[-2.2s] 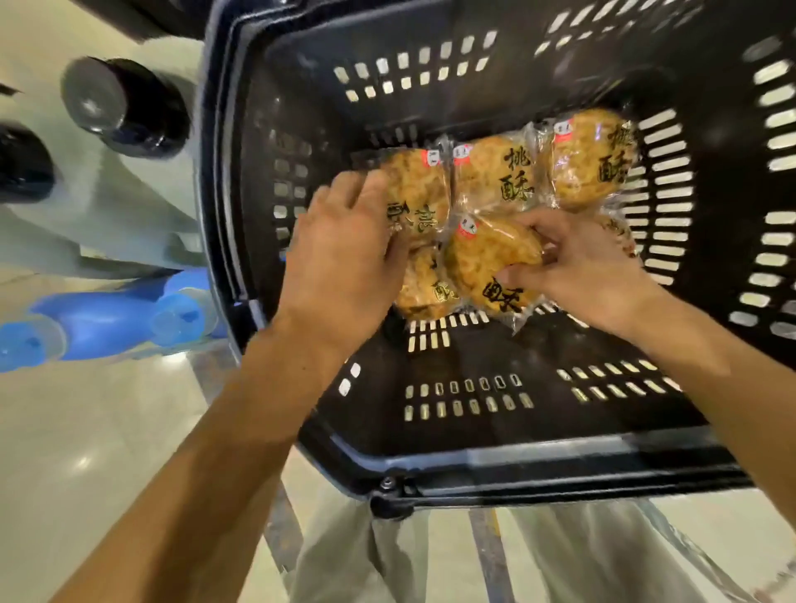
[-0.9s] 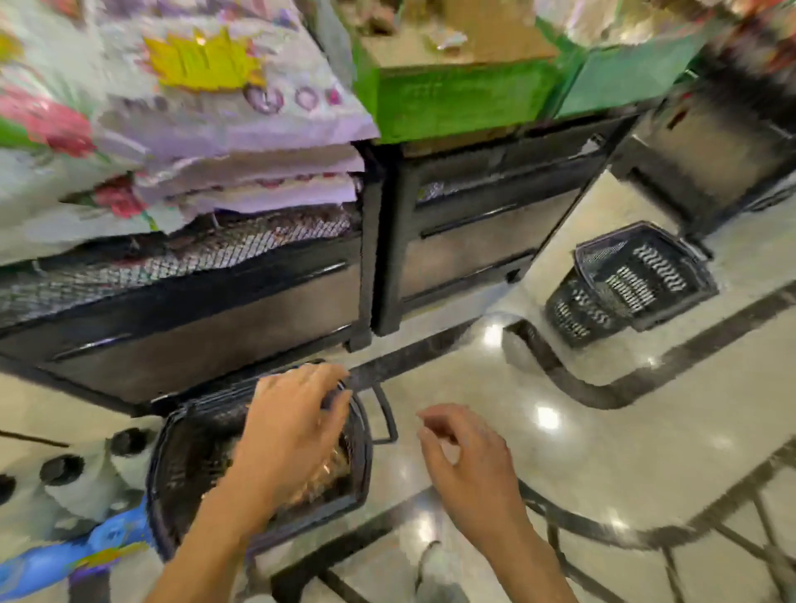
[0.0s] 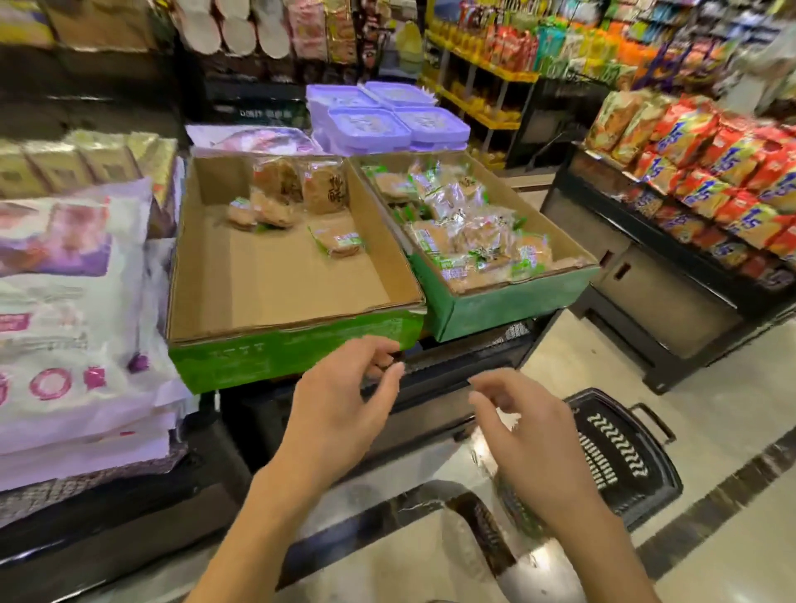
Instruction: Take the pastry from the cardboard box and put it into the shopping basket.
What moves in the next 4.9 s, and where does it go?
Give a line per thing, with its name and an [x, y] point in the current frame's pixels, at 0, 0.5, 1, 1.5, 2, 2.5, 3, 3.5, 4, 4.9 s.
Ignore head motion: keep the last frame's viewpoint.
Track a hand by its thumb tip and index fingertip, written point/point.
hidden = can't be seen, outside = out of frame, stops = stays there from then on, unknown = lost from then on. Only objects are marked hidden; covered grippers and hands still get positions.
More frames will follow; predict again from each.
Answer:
round pastry in green-edged wrapper: [336, 236] [336, 236] [330, 237] [320, 230] [319, 216] [328, 182] [608, 366] outside outside [593, 472]
round pastry in green-edged wrapper: [243, 214] [243, 214] [243, 214] [241, 211] [246, 202] [265, 208] [505, 324] outside [768, 458] [576, 463]
left hand: [399, 364]/[401, 349] [300, 227]/[297, 224] [243, 214]/[238, 209] [253, 198]/[223, 213] [260, 209]/[236, 203] [266, 184]/[231, 190] [501, 300]/[486, 286] outside [779, 437]/[752, 424] [575, 453]/[562, 454]
right hand: [472, 398]/[467, 388] [348, 239]/[343, 231] [335, 251]/[321, 225] [309, 240]/[322, 219] [303, 222]/[316, 206] [321, 173]/[328, 169] [604, 349]/[634, 341] outside outside [597, 472]/[584, 457]

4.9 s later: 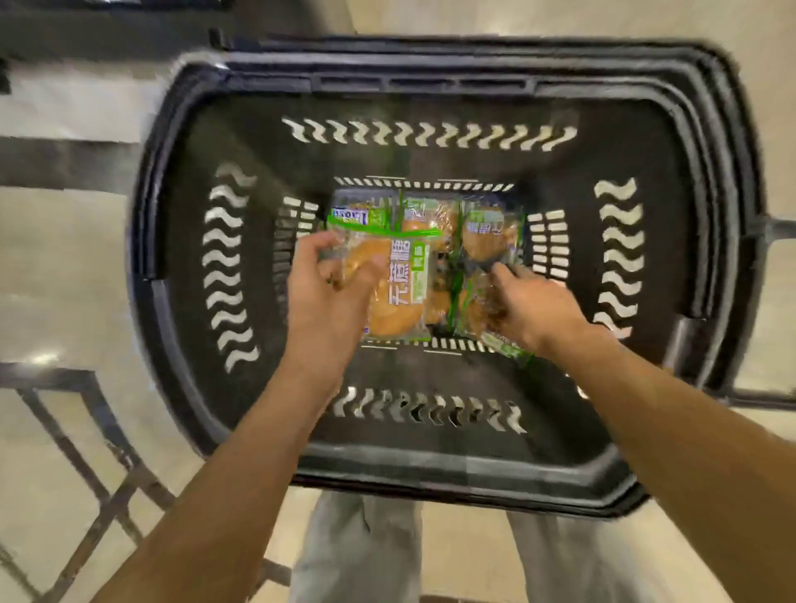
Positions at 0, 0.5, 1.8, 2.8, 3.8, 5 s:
round pastry in green-edged wrapper: [386, 283] [393, 258] [501, 226] hidden hidden hidden
left hand: [383, 259]/[348, 241] [394, 245]/[371, 226] [477, 276]/[492, 208] unknown
right hand: [481, 320]/[493, 275] [492, 308]/[483, 271] [693, 252]/[658, 241] unknown

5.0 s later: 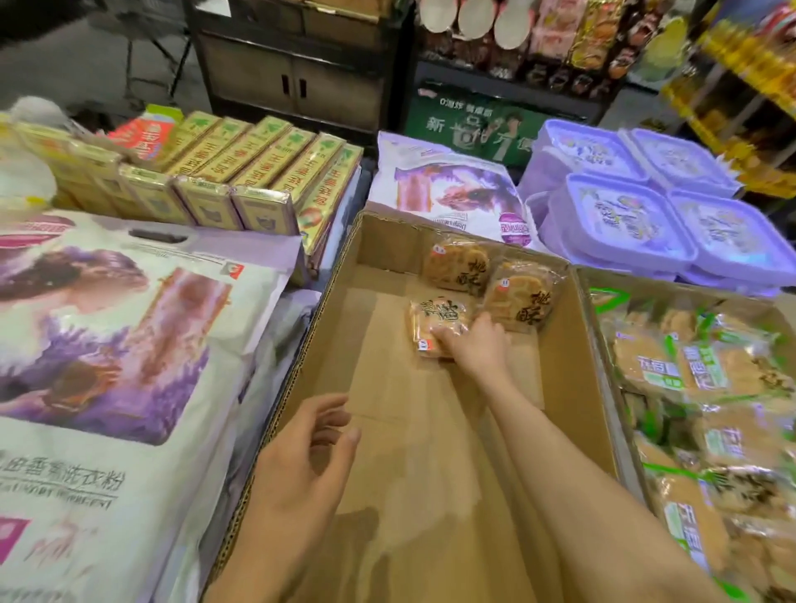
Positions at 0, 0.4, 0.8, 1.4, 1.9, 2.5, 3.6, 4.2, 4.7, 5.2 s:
round pastry in clear wrapper with black characters: [438, 327] [449, 345] [649, 378] [682, 397] outside hidden outside outside outside outside
round pastry in clear wrapper with black characters: [456, 265] [456, 265] [457, 261] [471, 296] outside hidden outside outside outside outside
left hand: [356, 435]/[352, 406] [377, 421]/[379, 391] [520, 298]/[505, 278] [497, 303]/[481, 301] unknown
right hand: [435, 327]/[476, 323] [443, 342]/[472, 330] [644, 376]/[683, 369] [641, 391]/[671, 380] outside unknown

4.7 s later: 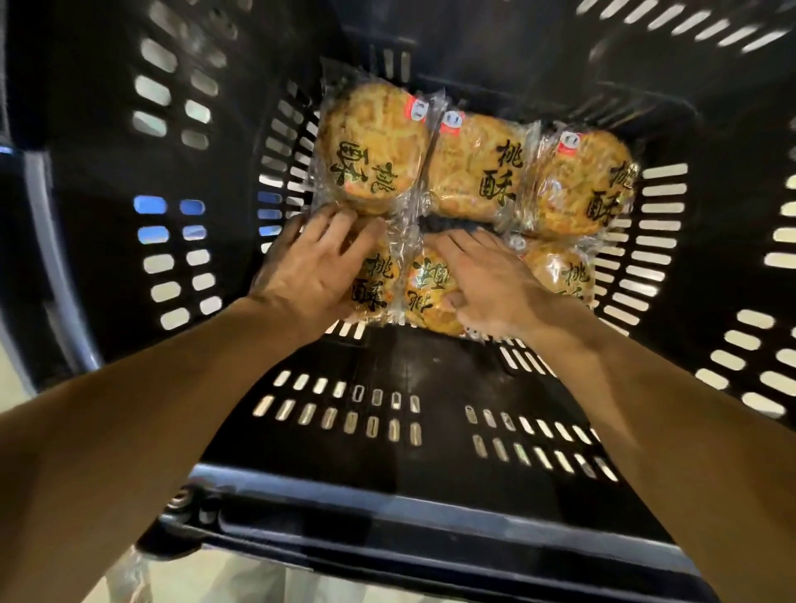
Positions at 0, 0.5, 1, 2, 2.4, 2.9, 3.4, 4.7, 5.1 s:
round pastry in clear wrapper with black characters: [440, 286] [483, 343] stops
left hand: [357, 308]/[381, 212] [362, 373]/[391, 209] unknown
right hand: [442, 299]/[427, 230] [641, 427]/[665, 293] unknown

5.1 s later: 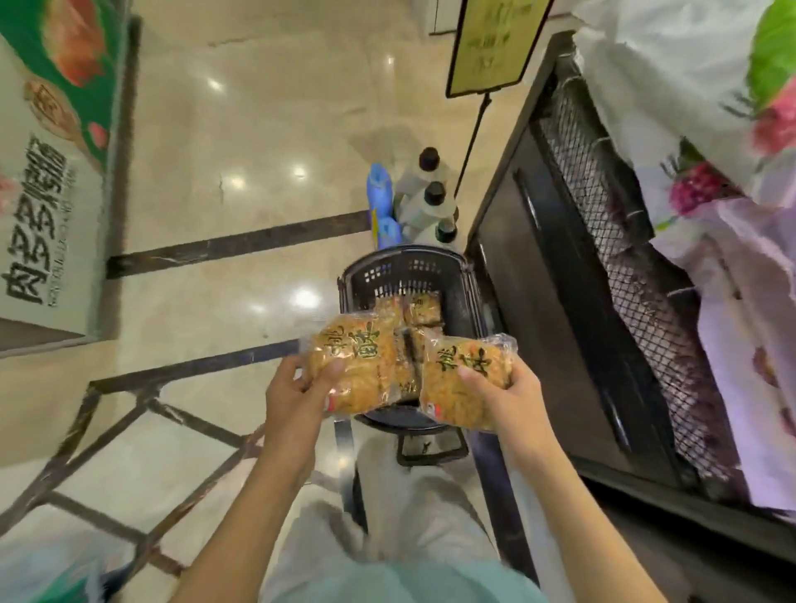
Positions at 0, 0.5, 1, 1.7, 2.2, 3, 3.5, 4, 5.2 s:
round pastry in clear wrapper with black characters: [354, 364] [398, 345] [393, 340] [394, 333] hidden hidden hidden hidden hidden
round pastry in clear wrapper with black characters: [464, 379] [436, 347] [428, 338] [428, 331] hidden hidden hidden hidden hidden
left hand: [345, 357]/[329, 351] [395, 344]/[388, 347] [390, 343]/[370, 331] [408, 353]/[408, 326] [544, 431]/[579, 384] unknown
right hand: [461, 372]/[470, 356] [428, 343]/[441, 342] [428, 335]/[448, 320] [425, 339]/[440, 321] [652, 501]/[740, 498] unknown

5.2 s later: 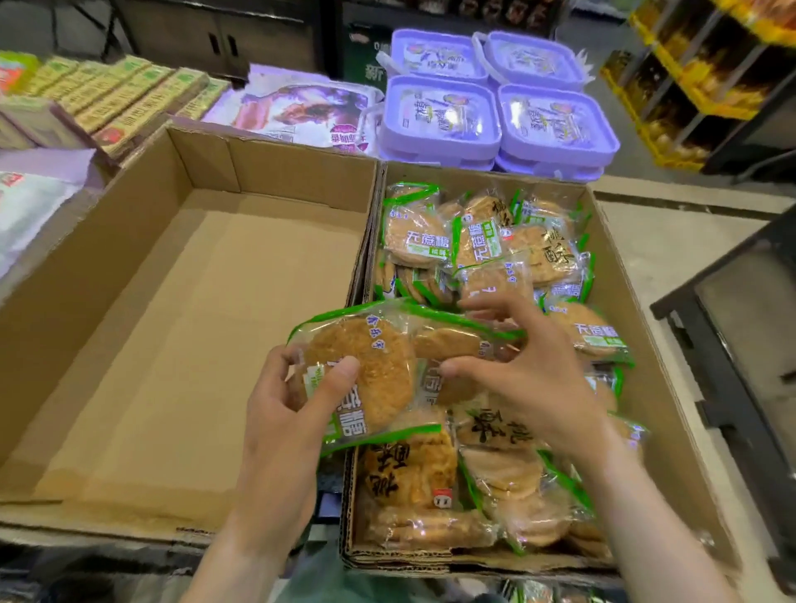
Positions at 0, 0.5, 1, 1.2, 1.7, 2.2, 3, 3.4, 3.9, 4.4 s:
round pastry in green-edged wrapper: [361, 373] outside outside outside outside outside outside outside outside outside
round pastry in green-edged wrapper: [454, 348] outside outside outside outside outside outside outside stops
left hand: [352, 366]/[340, 343] outside outside outside outside outside outside outside outside/[546, 584] outside
right hand: [437, 371]/[457, 312] outside unknown

